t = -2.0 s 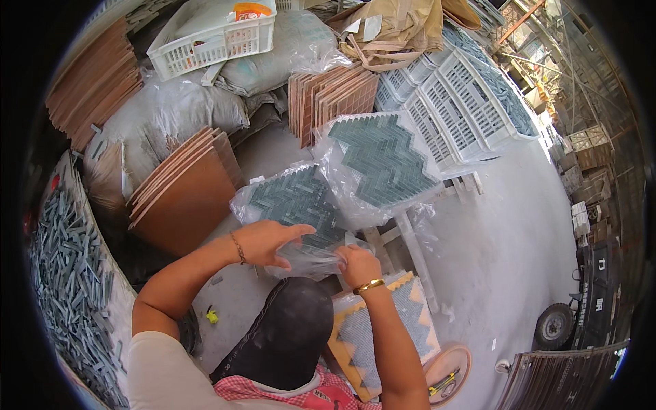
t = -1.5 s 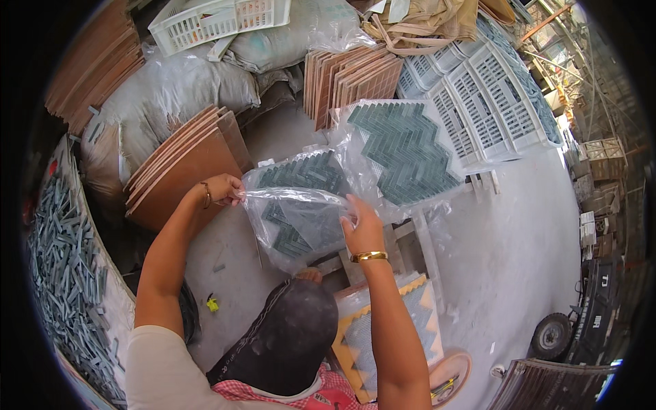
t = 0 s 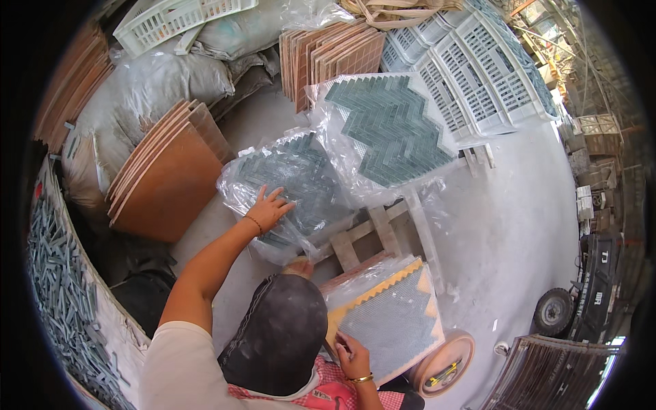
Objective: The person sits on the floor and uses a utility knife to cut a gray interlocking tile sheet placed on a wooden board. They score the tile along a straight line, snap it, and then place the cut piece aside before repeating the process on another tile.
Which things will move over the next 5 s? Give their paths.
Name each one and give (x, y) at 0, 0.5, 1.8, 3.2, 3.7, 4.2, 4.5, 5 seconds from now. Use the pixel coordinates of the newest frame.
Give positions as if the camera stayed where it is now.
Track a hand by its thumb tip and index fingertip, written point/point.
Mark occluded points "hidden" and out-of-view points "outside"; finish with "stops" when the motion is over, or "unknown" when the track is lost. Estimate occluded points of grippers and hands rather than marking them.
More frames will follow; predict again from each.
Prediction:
left hand: (279, 213)/(286, 205) (268, 242)/(269, 239) (301, 218)/(305, 187) (297, 231)/(308, 209) (323, 213)/(330, 189) (323, 204)/(328, 179) (323, 204)/(327, 180) (328, 215)/(330, 201)
right hand: (339, 345)/(341, 334) (341, 349)/(343, 337) (351, 351)/(354, 339) (348, 352)/(353, 339) (357, 350)/(362, 339) (358, 347)/(363, 337) (358, 347)/(363, 337) (399, 356)/(409, 348)

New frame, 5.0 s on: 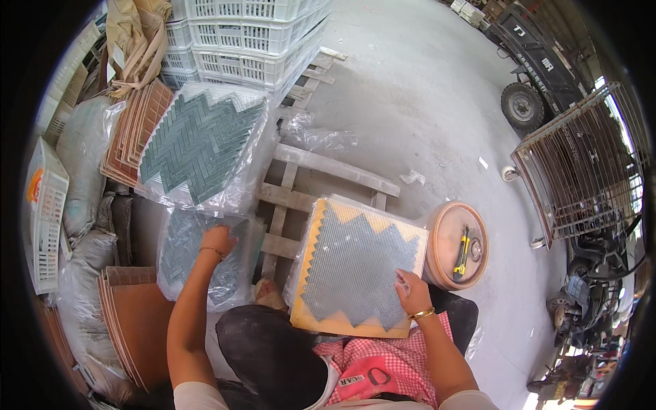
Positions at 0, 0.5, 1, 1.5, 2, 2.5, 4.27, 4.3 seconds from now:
yellow and black utility knife: (462, 253) (456, 244) (420, 242) (385, 252) (394, 263) (339, 266) (320, 255) (321, 256)
left hand: (236, 241)/(230, 230) (300, 281)/(292, 257) (306, 292)/(289, 280) (316, 276)/(306, 264) (297, 245)/(294, 234) (305, 242)/(302, 239) stops
right hand: (398, 284)/(400, 270) (452, 256)/(464, 252) (419, 260)/(427, 245) (391, 272)/(400, 254) (395, 280)/(398, 265) (343, 272)/(340, 254) (329, 265)/(325, 245) (330, 266)/(325, 245)

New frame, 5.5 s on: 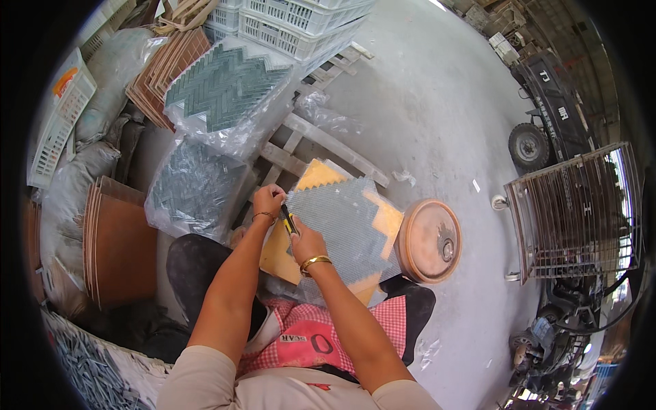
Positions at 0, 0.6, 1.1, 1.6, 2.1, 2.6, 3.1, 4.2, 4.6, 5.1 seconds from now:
yellow and black utility knife: (290, 224) (342, 260) (377, 218) (379, 238) (330, 217) (332, 218) (313, 203) (321, 218) stops
left hand: (283, 195)/(282, 193) (274, 217)/(273, 217) (279, 267)/(278, 266) (294, 211)/(289, 209) (300, 204)/(298, 203) stops
right hand: (293, 233)/(296, 215) (343, 264)/(339, 258) (375, 230)/(385, 226) (375, 251)/(386, 245) (327, 217)/(330, 213) (329, 215)/(326, 213) (321, 208)/(307, 192) (332, 226)/(319, 209) stops

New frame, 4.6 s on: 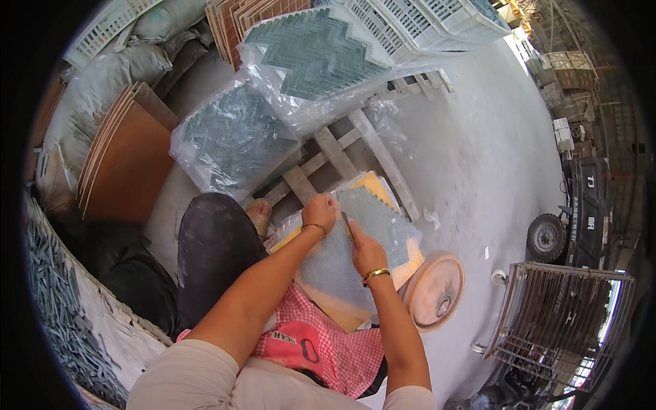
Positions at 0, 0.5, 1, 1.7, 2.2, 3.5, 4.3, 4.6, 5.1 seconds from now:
yellow and black utility knife: (350, 231) (347, 228) (341, 229) (321, 231) (310, 262) (317, 243) (322, 251) (322, 257) (314, 264)
left hand: (333, 205)/(331, 204) (334, 205)/(331, 204) (330, 211)/(327, 208) (329, 208)/(328, 207) (328, 201)/(328, 200) (308, 231)/(305, 233) (309, 237)/(308, 232) stops
right hand: (355, 240)/(352, 220) (353, 239)/(350, 218) (345, 240)/(346, 219) (322, 238)/(329, 219) (315, 255)/(321, 235) (331, 260)/(322, 236) (328, 266)/(328, 244) (327, 267)/(328, 246) (315, 268)/(319, 247)

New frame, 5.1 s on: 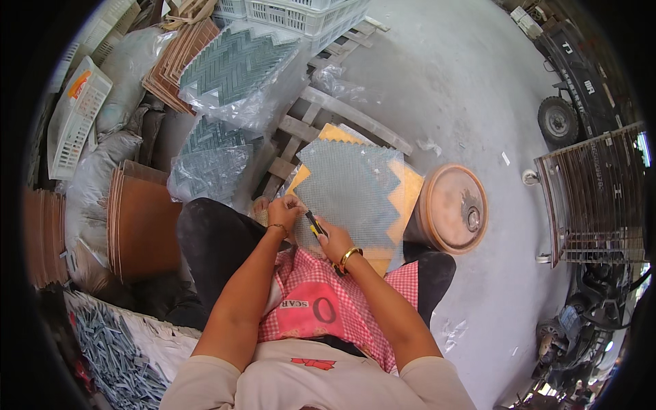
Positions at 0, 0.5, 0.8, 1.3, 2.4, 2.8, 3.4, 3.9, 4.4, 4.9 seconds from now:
gray mesh-backed tile sheet: (345, 199) (345, 197) (345, 196) (340, 198) (340, 192) (341, 194) (342, 197) (347, 192) (349, 207) (364, 211)
yellow and black utility knife: (318, 229) (304, 220) (302, 221) (299, 228) (366, 230) (351, 149) (391, 177) (398, 171) (404, 209) (327, 176)
left hand: (302, 207)/(298, 205) (298, 202)/(296, 200) (300, 200)/(296, 200) (295, 199)/(291, 198) (279, 210)/(278, 209) (288, 228)/(279, 228) (284, 194)/(279, 190) (291, 181)/(286, 178) (300, 165)/(302, 165) (310, 171)/(308, 169)
right hand: (320, 232)/(315, 212) (309, 232)/(306, 211) (305, 232)/(303, 213) (302, 235)/(300, 214) (363, 220)/(370, 199) (356, 168)/(361, 153) (388, 192)/(398, 180) (397, 185)/(404, 173) (399, 218)/(410, 209) (328, 191)/(336, 169)

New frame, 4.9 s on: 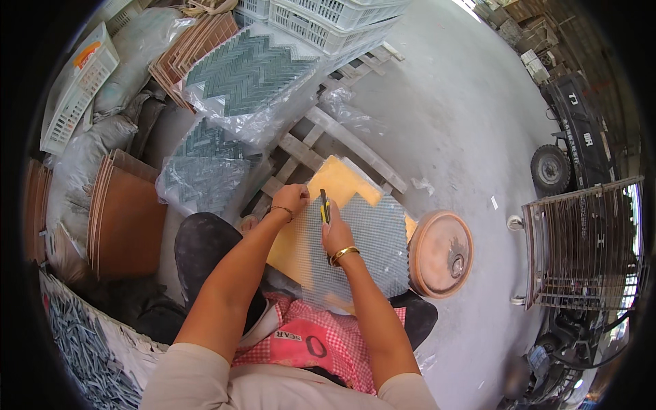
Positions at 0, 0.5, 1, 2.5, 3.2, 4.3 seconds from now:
yellow and black utility knife: (325, 210) (320, 218) (315, 221) (314, 222) (318, 223) (308, 218)
left hand: (307, 201)/(306, 199) (310, 201)/(309, 200) (308, 200)/(309, 199) (297, 213)/(297, 211) (298, 212)/(300, 211) (290, 215)/(288, 211)
right hand: (324, 225)/(334, 205) (319, 231)/(329, 209) (316, 231)/(323, 212) (322, 237)/(317, 213) (332, 236)/(321, 215) (317, 228)/(309, 206)

